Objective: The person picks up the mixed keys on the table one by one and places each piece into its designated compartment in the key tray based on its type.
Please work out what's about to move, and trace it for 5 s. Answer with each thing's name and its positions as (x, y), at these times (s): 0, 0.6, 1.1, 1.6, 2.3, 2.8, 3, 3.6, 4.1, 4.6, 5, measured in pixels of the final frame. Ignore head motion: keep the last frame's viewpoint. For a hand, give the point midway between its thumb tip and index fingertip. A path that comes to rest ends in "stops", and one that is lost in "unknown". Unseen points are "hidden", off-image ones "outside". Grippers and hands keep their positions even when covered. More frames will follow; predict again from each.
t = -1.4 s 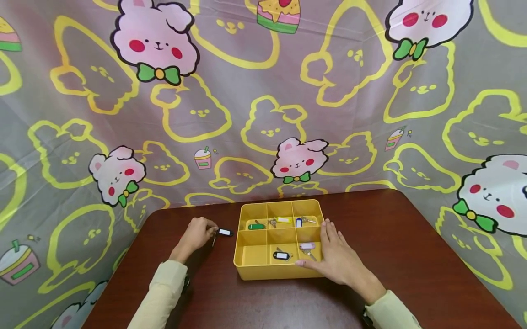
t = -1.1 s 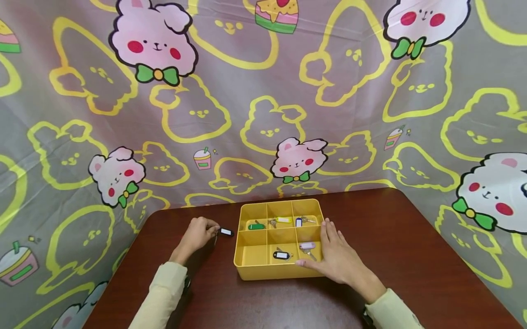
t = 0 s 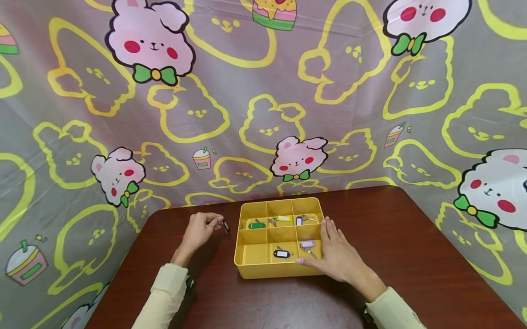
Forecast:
key with black tag and white label: (225, 225) (225, 221) (227, 219) (230, 218) (244, 217) (250, 215) (254, 215) (261, 214) (272, 217) (276, 219) (278, 221)
left hand: (221, 219) (220, 215) (221, 214) (224, 212) (239, 209) (245, 207) (248, 207) (257, 206) (267, 209) (273, 211) (275, 212)

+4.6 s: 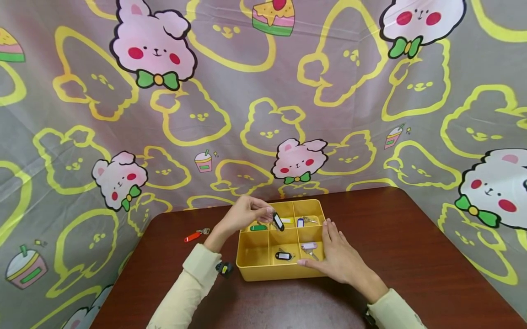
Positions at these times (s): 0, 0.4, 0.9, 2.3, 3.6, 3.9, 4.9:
key with black tag and white label: (278, 221) (280, 223) (283, 225) (287, 234) (290, 252) stops
left hand: (274, 213) (277, 214) (280, 216) (285, 227) (277, 227) (273, 225) (250, 222)

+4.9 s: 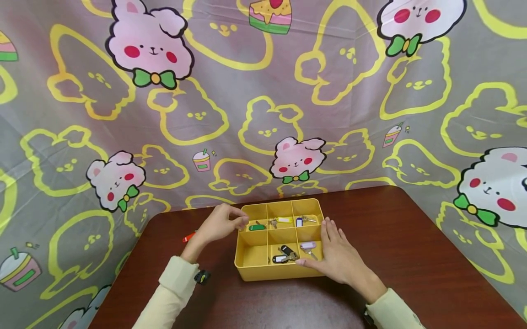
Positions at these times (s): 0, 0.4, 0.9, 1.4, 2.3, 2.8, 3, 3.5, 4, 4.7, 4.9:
key with red tag: (189, 238) (189, 238) (189, 238) (189, 238) (189, 238) (189, 238) (189, 238) (202, 232) stops
left hand: (248, 221) (234, 218) (222, 217) (214, 219) (211, 224) (208, 227) (207, 230) (204, 234) stops

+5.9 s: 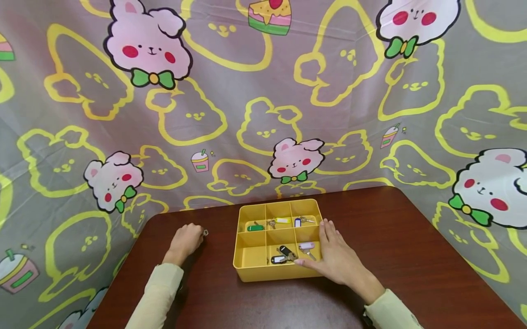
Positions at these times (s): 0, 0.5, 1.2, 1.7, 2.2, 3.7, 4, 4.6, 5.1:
key with red tag: (204, 232) (202, 231) (202, 236) (208, 232) (215, 229) (232, 226) (236, 226) (245, 227) (251, 229)
left hand: (199, 238) (198, 235) (203, 229) (208, 225) (213, 221) (232, 217) (235, 216) (246, 217) (253, 218)

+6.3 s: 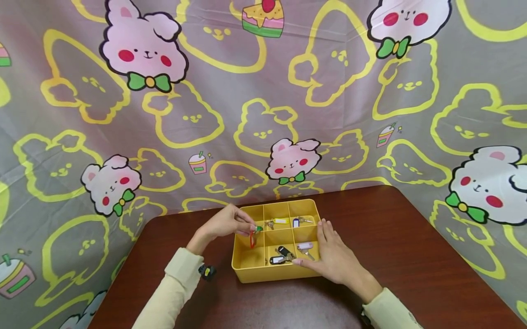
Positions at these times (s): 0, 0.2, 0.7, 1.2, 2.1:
key with red tag: (252, 238) (252, 239) (252, 259) stops

